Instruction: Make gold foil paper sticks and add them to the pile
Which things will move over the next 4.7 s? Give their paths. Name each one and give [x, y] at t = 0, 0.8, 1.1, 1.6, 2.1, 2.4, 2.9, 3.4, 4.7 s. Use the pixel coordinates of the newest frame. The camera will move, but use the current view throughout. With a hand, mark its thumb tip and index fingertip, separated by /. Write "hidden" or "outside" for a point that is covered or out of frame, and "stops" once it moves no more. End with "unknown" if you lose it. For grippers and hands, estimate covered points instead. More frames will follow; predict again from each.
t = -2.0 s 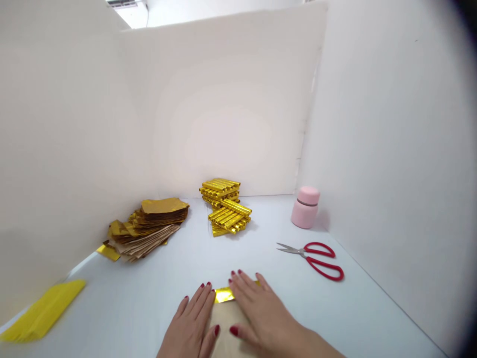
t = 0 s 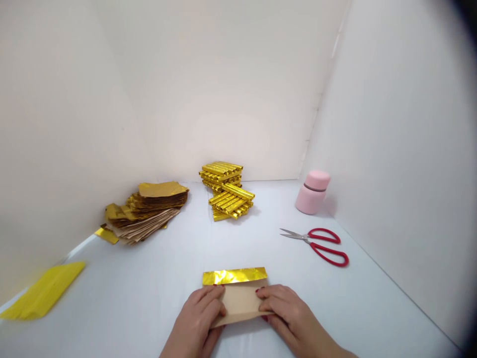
gold foil paper sheet: [238, 298] [237, 295] [239, 295] [238, 289] [239, 289] [236, 288] stops
left hand: [214, 318]/[223, 319] [209, 316]/[220, 307] [209, 319]/[221, 308] [214, 307]/[219, 306] [216, 302]/[217, 305] [212, 300]/[213, 291] [228, 312]/[237, 312] [224, 328]/[237, 310] [213, 325]/[216, 301]
right hand: [270, 311]/[262, 318] [256, 319]/[243, 276] [273, 340]/[260, 286] [269, 295]/[272, 309] [270, 293]/[272, 304] [270, 294]/[278, 305] [269, 293]/[276, 303] [243, 334]/[231, 314] [241, 314]/[243, 281]

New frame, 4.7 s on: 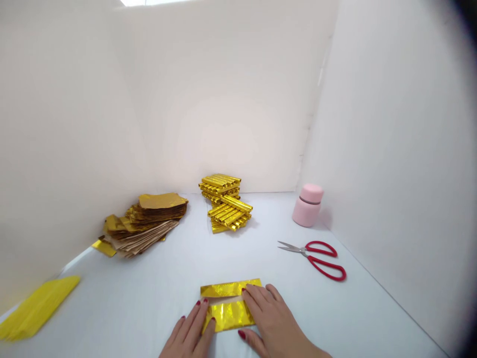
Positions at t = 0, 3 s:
gold foil paper sheet: [233, 305] [238, 279]
left hand: [210, 345]/[214, 318] [251, 296]/[252, 276]

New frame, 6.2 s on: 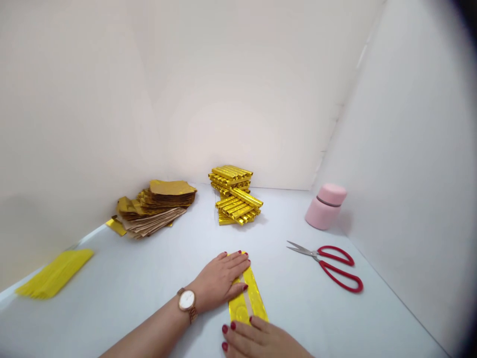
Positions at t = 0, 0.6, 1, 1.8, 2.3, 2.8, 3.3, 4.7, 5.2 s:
gold foil paper sheet: [246, 296] [243, 295] [243, 294] [242, 292] [242, 290] stops
left hand: [248, 287]/[253, 264] [248, 286]/[252, 257] outside/[246, 341] [246, 337]/[248, 339] [243, 329]/[250, 331] [244, 320]/[240, 338] [239, 323]/[237, 337] [245, 334]/[247, 331] [239, 343]/[247, 332]
right hand: outside/[225, 347] [271, 338]/[255, 329] [271, 336]/[255, 331] [267, 317]/[262, 328] [267, 320]/[262, 334] [266, 314]/[262, 329] [265, 312]/[266, 328] [265, 310]/[268, 320] [266, 335]/[256, 329]

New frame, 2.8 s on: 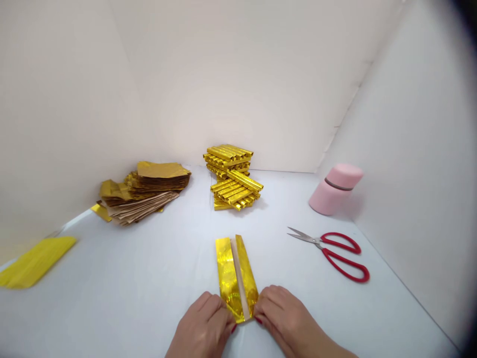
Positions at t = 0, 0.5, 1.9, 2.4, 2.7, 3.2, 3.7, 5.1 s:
gold foil paper sheet: [237, 278] [237, 278] [236, 275] [238, 277] [236, 278] [235, 281] [221, 277] [211, 286]
left hand: [235, 316]/[232, 331] [231, 316]/[228, 328] [237, 326]/[240, 322] [230, 336]/[239, 325] [217, 334]/[232, 323] [215, 334]/[228, 325] outside/[234, 328] unknown
right hand: [261, 308]/[256, 321] [260, 304]/[260, 319] [260, 301]/[263, 312] [260, 330]/[250, 321] [276, 327]/[259, 316] [277, 332]/[261, 316] [263, 312]/[251, 292] [252, 310]/[237, 284]

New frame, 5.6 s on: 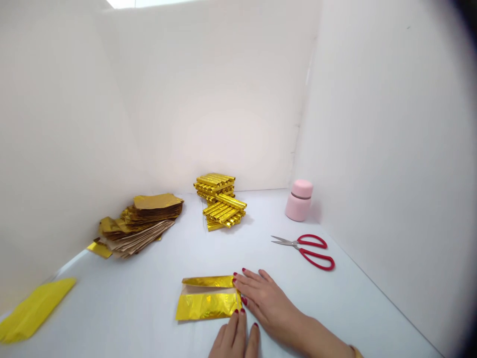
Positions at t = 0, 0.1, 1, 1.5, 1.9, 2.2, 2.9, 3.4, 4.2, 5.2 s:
gold foil paper sheet: [211, 298] [210, 299] [234, 315] [241, 312] [242, 305] [245, 314] [243, 311] [242, 306] stops
right hand: [247, 297]/[232, 284] [248, 293]/[234, 283] [258, 299]/[250, 302] [252, 324]/[246, 297] [255, 318]/[245, 292] outside/[253, 333] outside/[254, 348] [270, 341]/[258, 342] [262, 339]/[261, 357] [269, 335]/[268, 352]

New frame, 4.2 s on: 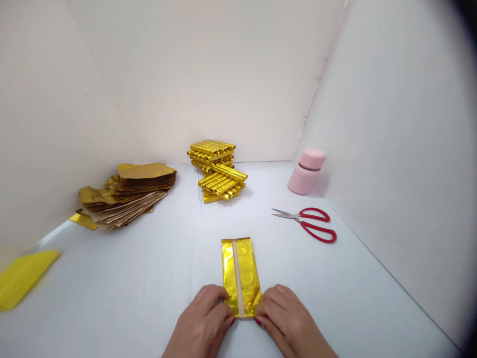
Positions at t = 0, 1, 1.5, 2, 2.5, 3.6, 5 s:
gold foil paper sheet: [241, 277] [239, 275] [239, 276] [239, 276] [239, 276] [237, 274] [249, 266]
left hand: [232, 310]/[234, 321] [227, 309]/[227, 325] [225, 309]/[225, 323] [225, 306]/[227, 320] [225, 305]/[226, 313] [227, 332]/[240, 310] [230, 291]/[226, 270]
right hand: [261, 311]/[258, 324] [267, 305]/[266, 319] [266, 305]/[267, 320] [265, 304]/[266, 319] [266, 302]/[267, 316] [275, 313]/[258, 302] unknown

